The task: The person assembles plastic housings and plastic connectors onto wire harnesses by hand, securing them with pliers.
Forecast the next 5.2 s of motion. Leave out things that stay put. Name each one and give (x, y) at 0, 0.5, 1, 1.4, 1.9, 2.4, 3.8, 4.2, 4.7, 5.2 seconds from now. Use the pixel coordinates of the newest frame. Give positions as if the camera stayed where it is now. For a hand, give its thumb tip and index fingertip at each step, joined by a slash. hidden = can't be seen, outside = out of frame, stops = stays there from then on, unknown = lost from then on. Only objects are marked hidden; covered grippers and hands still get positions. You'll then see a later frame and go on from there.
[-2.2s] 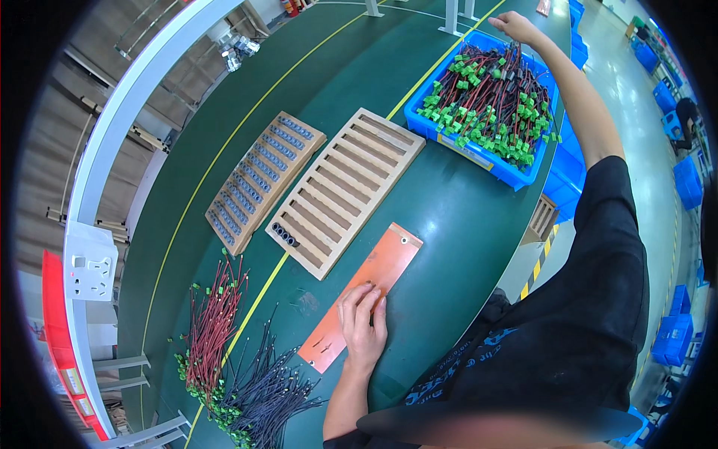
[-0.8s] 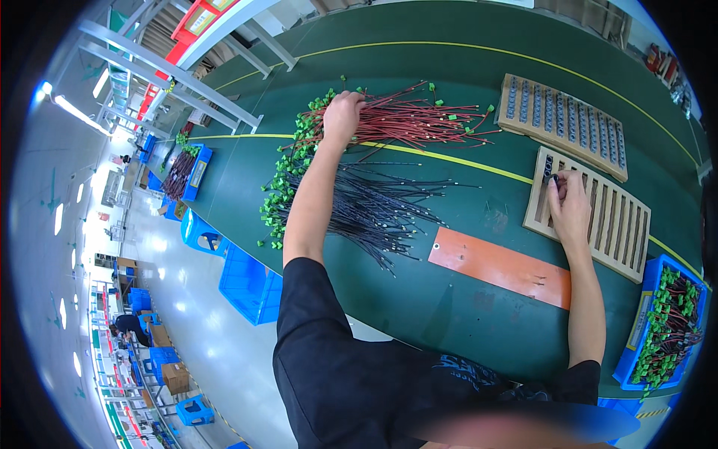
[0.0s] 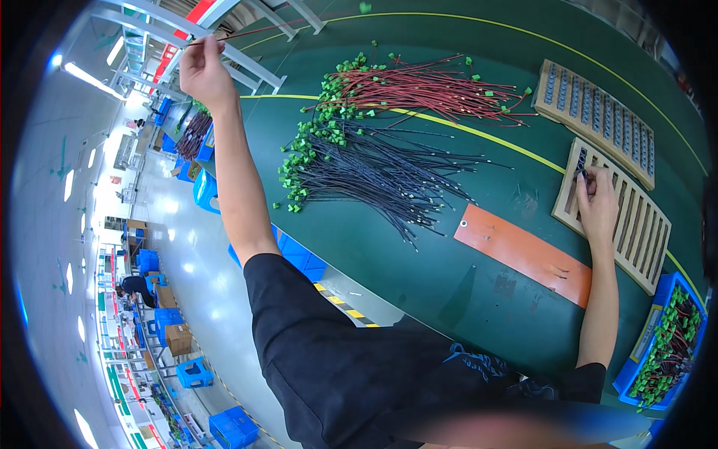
black cylindrical ferrite sleeve: (589, 183) (588, 184) (588, 184) (577, 214) (557, 259) (554, 262) hidden hidden (572, 267) (563, 268)
red wire with green connector: (245, 34) (312, 99) (347, 125) (410, 177) (454, 216) (453, 219) (455, 218) stops
black wire with green connector: hidden hidden hidden hidden (445, 224) (442, 228) hidden (509, 267) (534, 259) (532, 260)
left hand: (208, 43)/(207, 43) (311, 99)/(296, 95) (267, 67)/(277, 66) (487, 182)/(498, 176) (534, 252)/(536, 246) (536, 260)/(536, 261) (512, 270)/(503, 280) (498, 263)/(497, 265) (522, 258)/(522, 256) (525, 266)/(529, 255)
right hand: (582, 177)/(589, 171) (583, 178)/(590, 172) (581, 179)/(587, 173) (555, 230)/(545, 217) (545, 262)/(544, 250) (547, 264)/(548, 258) (522, 277)/(528, 273) (521, 266)/(515, 267) (566, 261)/(561, 256) (551, 267)/(563, 242)

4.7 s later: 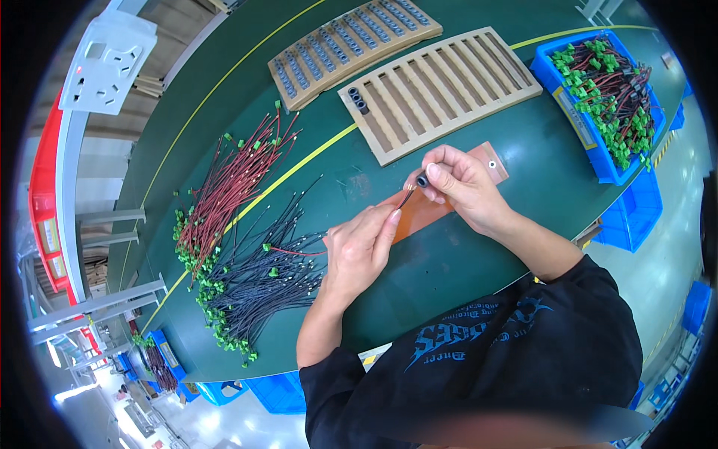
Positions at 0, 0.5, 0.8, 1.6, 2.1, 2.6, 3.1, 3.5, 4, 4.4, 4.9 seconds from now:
black cylindrical ferrite sleeve: (423, 180) (418, 192) (414, 201) (402, 203) (402, 200) (406, 197) (404, 195) (402, 197) (404, 193) (404, 192) (403, 201)
red wire with green connector: (315, 254) (317, 249) (316, 246) (446, 162) (423, 181) (419, 184) (420, 181) (419, 182) (424, 177) (424, 177) (424, 183)
black wire with green connector: (405, 200) (403, 204) (316, 264) (471, 149) (435, 179) (436, 184) (438, 175) (428, 174) stops
left hand: (393, 213)/(393, 210) (404, 214)/(396, 204) (410, 219)/(384, 195) (378, 231)/(379, 226) (331, 251)/(328, 233) (339, 243)/(336, 228) (343, 230)/(348, 225) (346, 230)/(348, 226) (355, 259)/(346, 243) (351, 259)/(342, 242) (350, 248)/(343, 236)
right hand: (429, 169)/(422, 171) (420, 192)/(410, 159) (418, 202)/(394, 189) (412, 192)/(397, 190) (405, 198)/(392, 196) (410, 194)/(396, 191) (408, 193)/(395, 191) (405, 196)/(393, 193) (404, 193)/(394, 189) (404, 192)/(395, 188) (405, 203)/(393, 197)

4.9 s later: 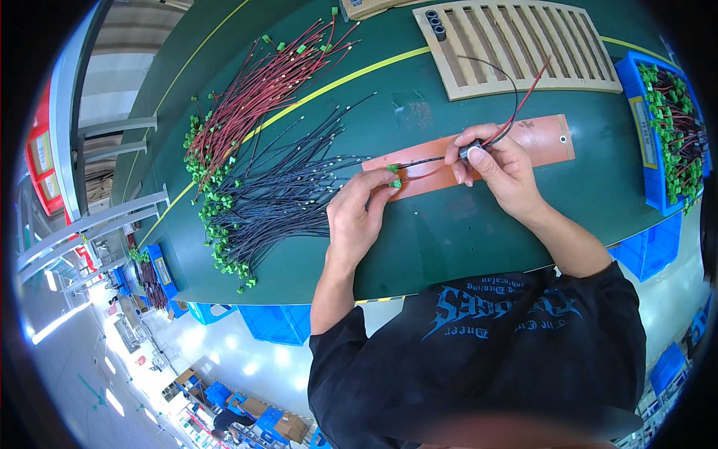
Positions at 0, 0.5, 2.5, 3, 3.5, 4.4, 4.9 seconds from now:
black cylindrical ferrite sleeve: (469, 150) (466, 146) (495, 121) (498, 122) (498, 129) (482, 129) hidden
red wire with green connector: (494, 139) (476, 130) (485, 108) (487, 110) (497, 131) (477, 114) (469, 147)
black wire with green connector: (504, 128) (437, 158) (478, 114) (481, 117) (492, 136) (480, 118) (472, 151)
left hand: (389, 187)/(385, 172) (396, 187)/(403, 169) (463, 121)/(459, 111) (464, 122)/(461, 116) (476, 142)/(475, 137) (470, 138)/(462, 137) (488, 156)/(486, 126)
right hand: (471, 153)/(459, 143) (461, 149)/(449, 145) (505, 120)/(500, 111) (507, 122)/(506, 113) (507, 121)/(516, 119) (504, 131)/(497, 116) (500, 132)/(500, 132)

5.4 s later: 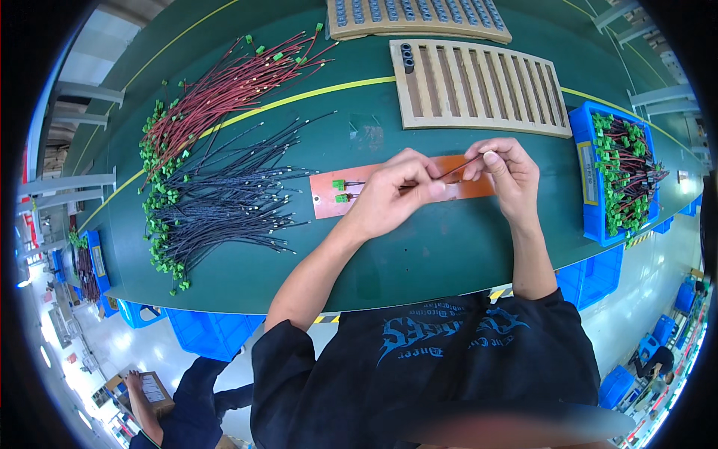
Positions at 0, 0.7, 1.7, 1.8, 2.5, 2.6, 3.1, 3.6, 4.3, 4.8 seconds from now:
red wire with green connector: (451, 172) (447, 170) (444, 167) (444, 167) (438, 181) (437, 182) (441, 181) (441, 181) (446, 180) (448, 181)
left hand: (438, 191)/(436, 182) (439, 178)/(443, 177) (431, 177)/(437, 175) (431, 178)/(437, 176) (400, 198)/(406, 186) (403, 201)/(408, 189) (421, 197)/(421, 189) (420, 193)/(418, 185) (429, 191)/(430, 178) (427, 196)/(434, 174)
right hand: (488, 151)/(479, 148) (460, 166)/(454, 165) (455, 163)/(450, 167) (455, 164)/(450, 168) (457, 171)/(457, 175) (458, 174)/(463, 178) (464, 172)/(472, 176) (467, 174)/(475, 178) (480, 170)/(490, 179) (479, 170)/(489, 180)

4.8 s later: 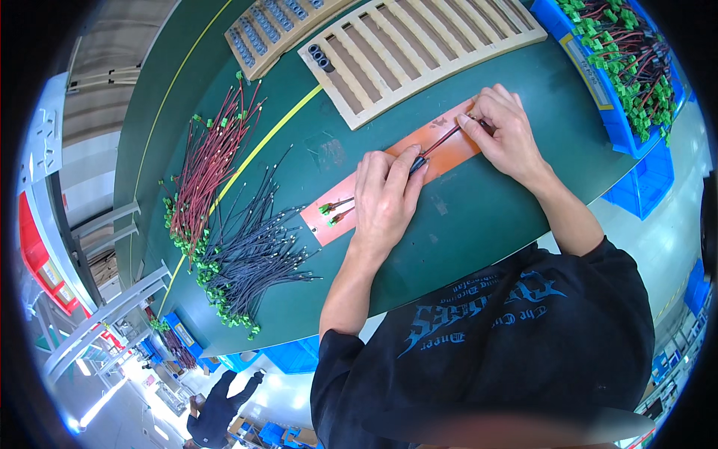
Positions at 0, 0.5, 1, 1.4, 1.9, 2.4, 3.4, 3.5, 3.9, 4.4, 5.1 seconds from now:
red wire with green connector: (433, 147) (435, 145) (458, 127) (431, 140) (434, 137) (438, 140) (441, 140) (442, 138) (433, 143) stops
left hand: (420, 171)/(413, 149) (419, 162)/(415, 143) (453, 134)/(449, 136) (411, 137)/(408, 124) (415, 166)/(414, 152) (421, 167)/(413, 150) (425, 165)/(419, 149) (426, 165)/(420, 149) (421, 166)/(418, 150) stops
right hand: (463, 119)/(480, 125) (463, 115)/(478, 118) (460, 116)/(483, 123) (457, 110)/(474, 112) (456, 108)/(474, 108) (463, 107)/(479, 110) (472, 101)/(484, 115) (473, 100)/(487, 116) (470, 99)/(477, 121) (466, 103)/(476, 116) (466, 106)/(464, 124)

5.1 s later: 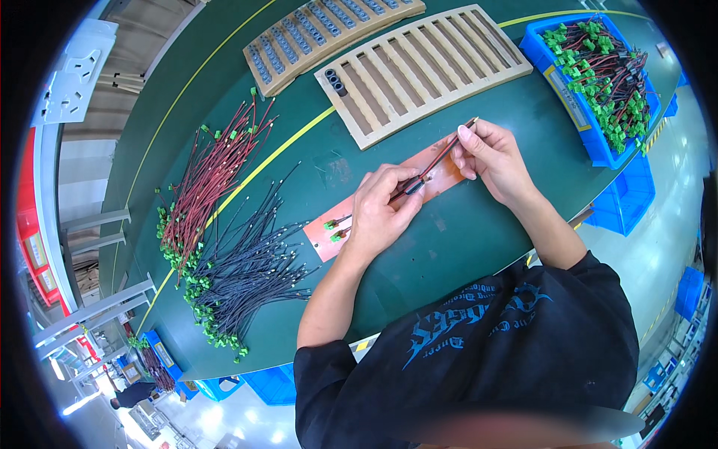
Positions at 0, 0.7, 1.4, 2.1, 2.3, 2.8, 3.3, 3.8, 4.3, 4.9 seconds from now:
right hand: (461, 131)/(458, 148) (460, 131)/(461, 149) (460, 135)/(453, 152) (465, 118)/(457, 138) (466, 122)/(457, 143) (467, 125)/(460, 147) (450, 142)/(435, 146) (451, 135)/(435, 136) (459, 127)/(438, 130) (466, 124)/(442, 125)

